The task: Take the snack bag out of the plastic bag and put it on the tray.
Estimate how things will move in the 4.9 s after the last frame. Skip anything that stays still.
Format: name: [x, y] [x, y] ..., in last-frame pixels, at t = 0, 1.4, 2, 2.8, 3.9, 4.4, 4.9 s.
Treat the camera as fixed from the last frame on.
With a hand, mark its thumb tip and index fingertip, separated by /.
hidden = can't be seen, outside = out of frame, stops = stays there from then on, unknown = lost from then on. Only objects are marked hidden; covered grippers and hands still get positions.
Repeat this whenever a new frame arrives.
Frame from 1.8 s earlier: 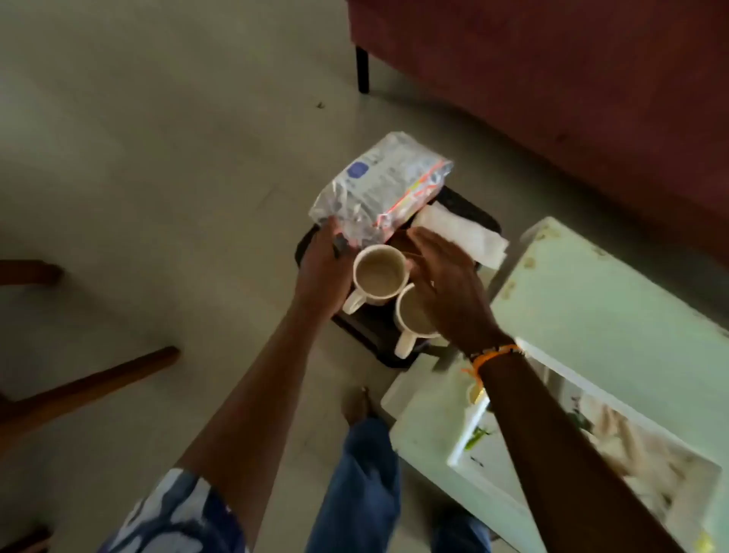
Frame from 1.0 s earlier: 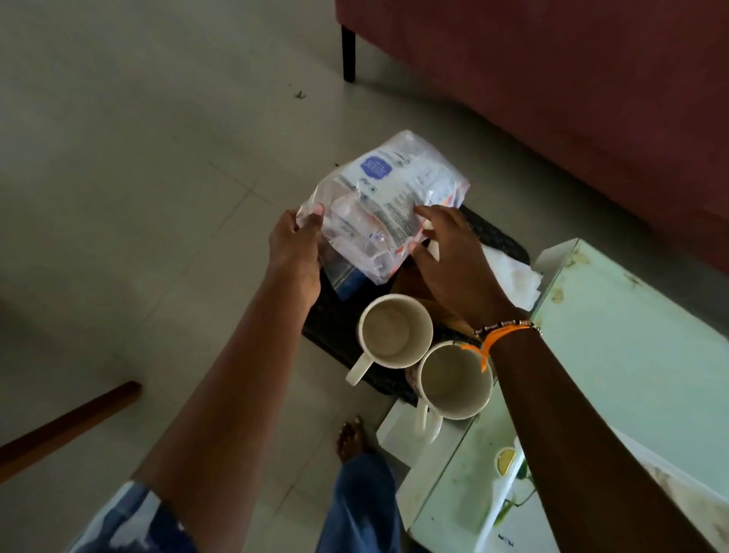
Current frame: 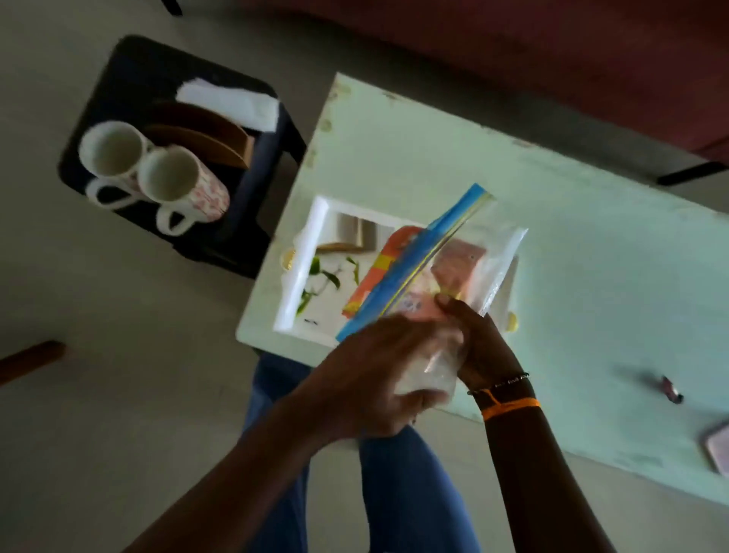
clear zip bag with blue seal: [439, 285] [394, 351] [386, 410] [350, 414] [384, 417] [340, 440] [344, 429]
orange Kurkure snack packet: hidden hidden [351, 342] [474, 329] [495, 354] stops
left hand: [447, 388]/[461, 334] [373, 354]/[370, 374] [313, 399]/[306, 417] [413, 365]/[403, 375] [416, 385]/[412, 396] [345, 409]/[341, 420] [371, 383]/[364, 388]
right hand: [434, 298]/[423, 283] [438, 333]/[431, 325] [323, 330]/[336, 302] [512, 359]/[509, 340] [523, 394]/[523, 379] unknown

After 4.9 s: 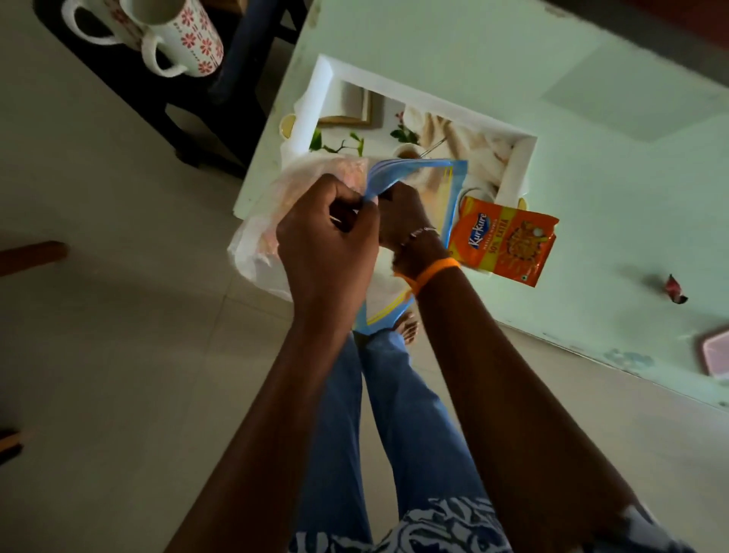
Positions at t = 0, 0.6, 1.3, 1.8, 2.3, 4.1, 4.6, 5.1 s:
clear zip bag with blue seal: [342, 234] [394, 223] [401, 216] [383, 210] [329, 223] [340, 208] [296, 229] [274, 257]
orange Kurkure snack packet: hidden [581, 185] [526, 174] [519, 175] stops
left hand: [372, 190]/[365, 201] [447, 197]/[448, 202] [453, 188]/[451, 193] [347, 172]/[348, 196] [252, 201]/[248, 222] [334, 173]/[327, 176] [264, 239]/[254, 248] [247, 271]/[236, 278]
right hand: [365, 205]/[374, 202] [571, 216]/[596, 205] [524, 178]/[513, 163] [418, 211]/[386, 197] [280, 204]/[332, 178] unknown

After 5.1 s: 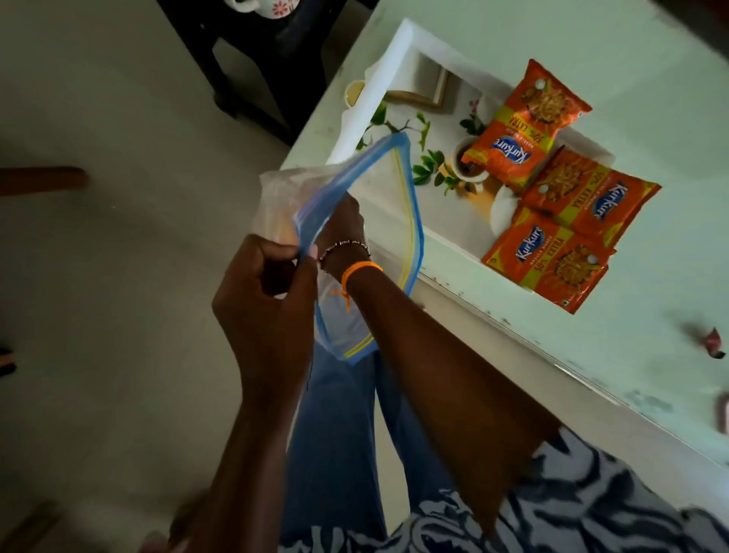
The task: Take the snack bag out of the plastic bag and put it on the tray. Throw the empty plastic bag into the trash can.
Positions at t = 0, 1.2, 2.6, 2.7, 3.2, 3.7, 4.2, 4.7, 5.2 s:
clear zip bag with blue seal: [342, 239] [334, 214] [412, 221] [413, 227] [428, 227] [411, 171] [441, 231] [445, 245] [473, 236]
left hand: [308, 248]/[299, 255] [376, 197]/[372, 195] [348, 199]/[353, 215] [340, 188]/[347, 206] [359, 247]/[360, 184] [391, 164]/[402, 179] [422, 230]/[435, 209] [392, 215]/[409, 225] [437, 235]/[446, 183]
right hand: [311, 211]/[312, 206] [444, 232]/[478, 189] [472, 234]/[496, 203] [493, 220]/[534, 205] [484, 241]/[504, 215] [419, 266]/[421, 269] [474, 233]/[460, 223] [493, 235]/[488, 232] [559, 208]/[521, 206]

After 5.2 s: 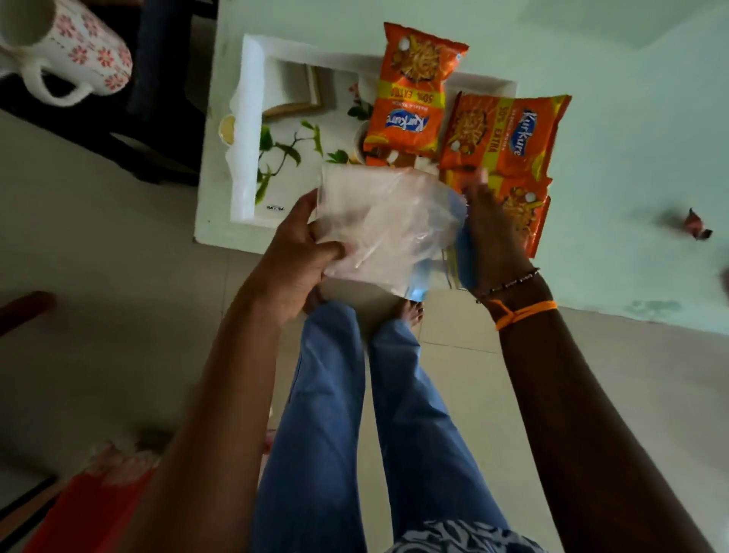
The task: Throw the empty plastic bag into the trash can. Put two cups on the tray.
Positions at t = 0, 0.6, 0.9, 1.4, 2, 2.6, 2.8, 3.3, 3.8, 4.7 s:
clear zip bag with blue seal: [393, 228] [635, 307] outside outside outside outside outside hidden hidden hidden
white mug with red flowers: [71, 43] [71, 43] [71, 43] [71, 43] [71, 43] [71, 43] [71, 43] [71, 43] [71, 43] [21, 19]
left hand: [349, 248]/[339, 190] [603, 314]/[627, 286] outside outside outside outside outside [419, 279]/[433, 262] [138, 200]/[129, 179] outside
right hand: [453, 174]/[427, 179] [651, 355]/[655, 323] outside outside outside outside outside [466, 261]/[457, 256] [210, 164]/[198, 164] [42, 79]/[37, 95]

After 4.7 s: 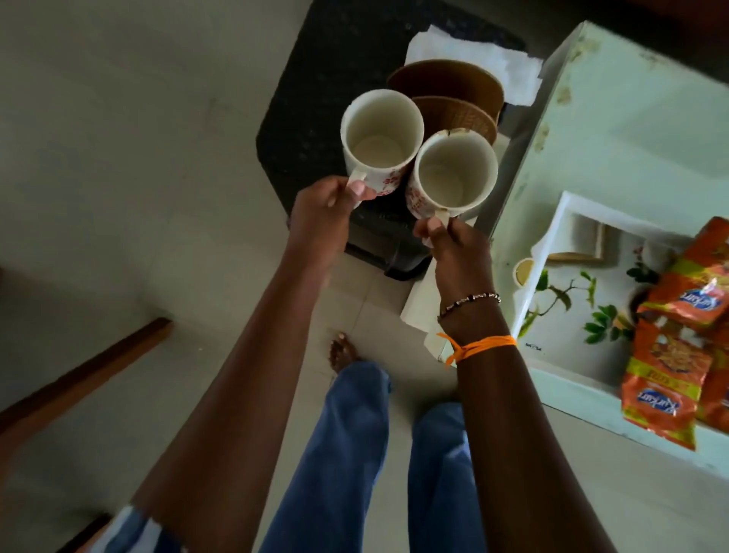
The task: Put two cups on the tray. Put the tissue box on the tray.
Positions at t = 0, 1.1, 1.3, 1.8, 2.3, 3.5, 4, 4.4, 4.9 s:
white mug with red pattern: [380, 140] [593, 350] [583, 342] [580, 343] stops
white mug with red flowers: [451, 174] [645, 368] [642, 367] [646, 368] [670, 374] stops
brown wooden tissue holder: [448, 98] [448, 98] [448, 98] [448, 98] [448, 98] [582, 236] [593, 293] stops
left hand: [360, 179]/[371, 187] [571, 388]/[565, 390] [560, 380]/[556, 380] [560, 386]/[548, 378] [480, 304]/[481, 279] [501, 218]/[526, 204] [589, 296]/[593, 290] [584, 295]/[592, 294] [485, 176]/[492, 156]
right hand: [431, 220]/[412, 228] [625, 403]/[609, 399] [622, 401]/[607, 395] [630, 407]/[622, 396] [570, 319]/[556, 312] [629, 267]/[663, 234] [639, 323]/[643, 282] [635, 317]/[644, 274] [546, 150]/[552, 125]

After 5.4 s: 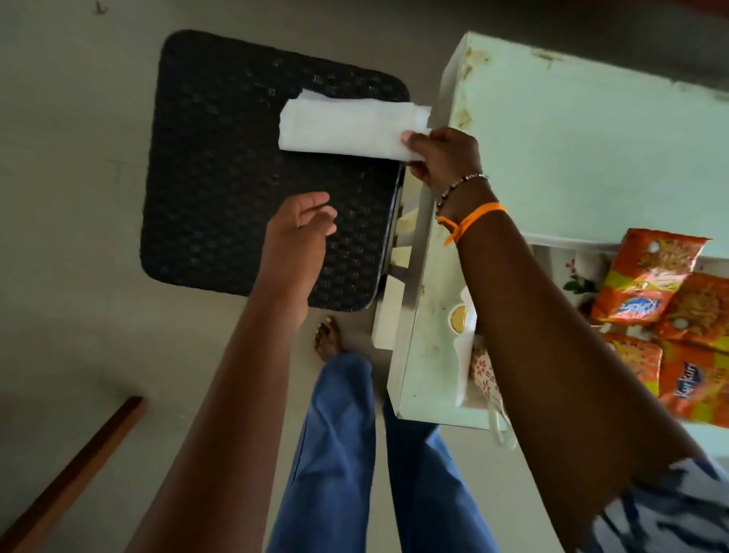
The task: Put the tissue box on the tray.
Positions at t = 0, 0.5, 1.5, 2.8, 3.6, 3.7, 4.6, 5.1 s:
orange Kurkure snack packet: [697, 384] [697, 384] [697, 384] [697, 384] outside outside outside outside
orange Kurkure snack packet: [697, 310] [697, 310] [697, 310] [697, 310] [697, 310] [697, 310] outside outside
orange Kurkure snack packet: [647, 277] [647, 277] [647, 277] [647, 277] [647, 277] [647, 277] [662, 263] [644, 263]
orange Kurkure snack packet: [632, 365] [632, 365] [632, 365] [610, 378] [629, 385] stops
folded white tissues: [353, 127] [517, 276] [554, 334] [555, 313] stops
left hand: [327, 208]/[332, 190] [451, 284]/[441, 251] [499, 340]/[501, 308] [480, 397]/[492, 389] [657, 478]/[661, 471] [680, 468]/[685, 461] [651, 322]/[700, 274] [657, 356]/[676, 303]
right hand: [399, 136]/[416, 141] [564, 297]/[567, 267] [613, 332]/[604, 313] [613, 421]/[624, 409] [702, 412]/[684, 410] [698, 413]/[685, 411] [718, 285]/[719, 260] [720, 230]/[695, 221]

